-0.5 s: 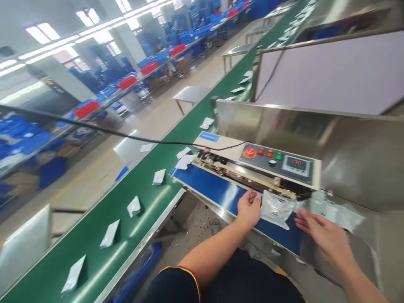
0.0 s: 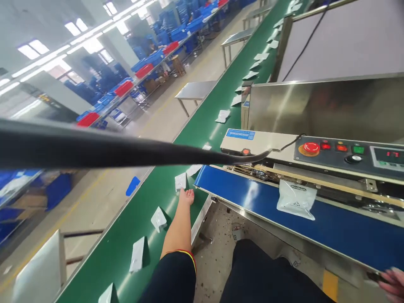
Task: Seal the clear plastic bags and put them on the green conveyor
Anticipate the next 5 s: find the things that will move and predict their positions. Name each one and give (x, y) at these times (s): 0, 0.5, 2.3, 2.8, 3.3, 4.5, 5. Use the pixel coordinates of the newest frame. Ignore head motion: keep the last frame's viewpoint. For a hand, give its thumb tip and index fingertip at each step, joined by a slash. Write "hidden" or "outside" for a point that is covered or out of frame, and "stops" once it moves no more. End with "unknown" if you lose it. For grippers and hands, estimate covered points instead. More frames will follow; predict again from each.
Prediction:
clear plastic bag: (181, 181) (179, 185) (241, 190) (241, 190) (241, 190) (241, 190) hidden
clear plastic bag: (158, 220) (158, 220) (158, 220) (195, 230) (356, 277) (250, 200) (250, 200)
clear plastic bag: (137, 254) (137, 254) (137, 254) (137, 254) (137, 254) (137, 254) (177, 190)
left hand: (181, 185)/(185, 187) (177, 180)/(176, 185) (194, 202)/(198, 206) unknown

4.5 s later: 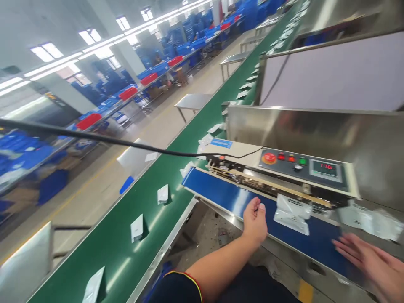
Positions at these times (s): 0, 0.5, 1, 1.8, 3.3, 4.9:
clear plastic bag: (163, 194) (165, 190) (181, 191) (368, 238) (229, 178) hidden
clear plastic bag: (137, 227) (137, 227) (137, 227) (137, 227) outside (210, 171)
left hand: (261, 202)/(257, 198) (171, 191)/(174, 194) (180, 191)/(176, 196) (337, 216)/(325, 228) (363, 229)/(362, 235) unknown

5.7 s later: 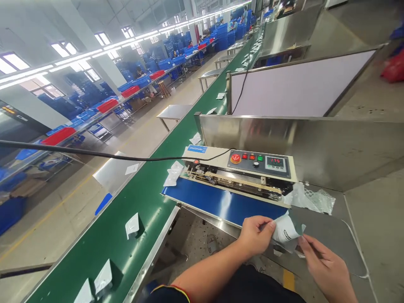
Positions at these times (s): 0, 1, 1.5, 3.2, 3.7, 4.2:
clear plastic bag: (287, 231) (257, 207) (257, 207) hidden hidden hidden
clear plastic bag: (132, 225) (132, 225) (142, 208) (280, 210) (248, 203) (248, 203)
clear plastic bag: (104, 277) (104, 277) (104, 277) (104, 277) (104, 277) (144, 209)
left hand: (275, 223)/(277, 225) (223, 201)/(225, 203) (144, 214)/(146, 216) (273, 197)/(271, 203) (177, 213)/(177, 216) (144, 214)/(146, 214)
right hand: (294, 237)/(294, 238) (285, 212)/(283, 220) unknown

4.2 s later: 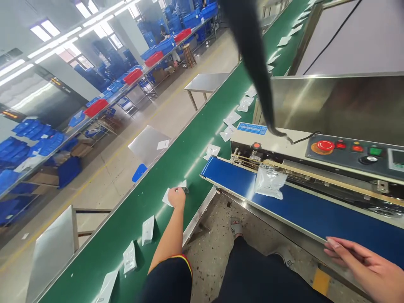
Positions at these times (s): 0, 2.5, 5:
clear plastic bag: (182, 186) (262, 180) hidden
clear plastic bag: (167, 198) (185, 173) (254, 177)
clear plastic bag: (148, 230) (148, 230) (191, 176)
left hand: (178, 189)/(180, 189) (183, 171)/(184, 172) (185, 173)/(183, 177)

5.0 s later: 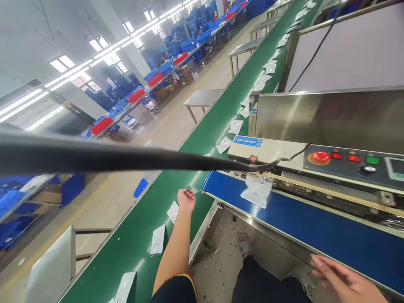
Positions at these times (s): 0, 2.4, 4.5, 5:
clear plastic bag: (193, 190) (257, 189) hidden hidden
clear plastic bag: (173, 211) (195, 181) (257, 183) (257, 183)
clear plastic bag: (158, 240) (158, 240) (192, 186) (198, 177)
left hand: (187, 188)/(185, 192) (188, 182)/(190, 186) (190, 186)/(195, 191) (192, 178)/(194, 181)
right hand: (314, 260)/(312, 258) (335, 259)/(330, 259) unknown

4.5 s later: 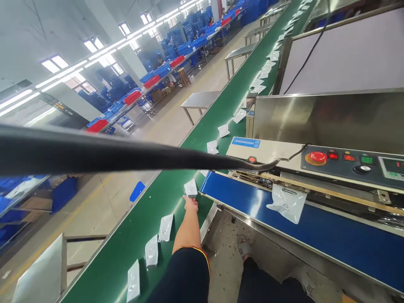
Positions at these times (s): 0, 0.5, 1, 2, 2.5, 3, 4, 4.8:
clear plastic bag: (191, 189) (198, 179) outside outside (263, 187) (263, 187) (263, 187) hidden
clear plastic bag: (165, 228) (165, 228) (165, 228) (165, 228) (165, 228) (187, 191) outside (345, 222)
left hand: (188, 189)/(193, 194) (191, 180)/(193, 183) (354, 233)/(337, 220) (348, 208)/(344, 217) (198, 195)/(194, 196) (183, 189)/(185, 193) outside (312, 204)/(310, 209)

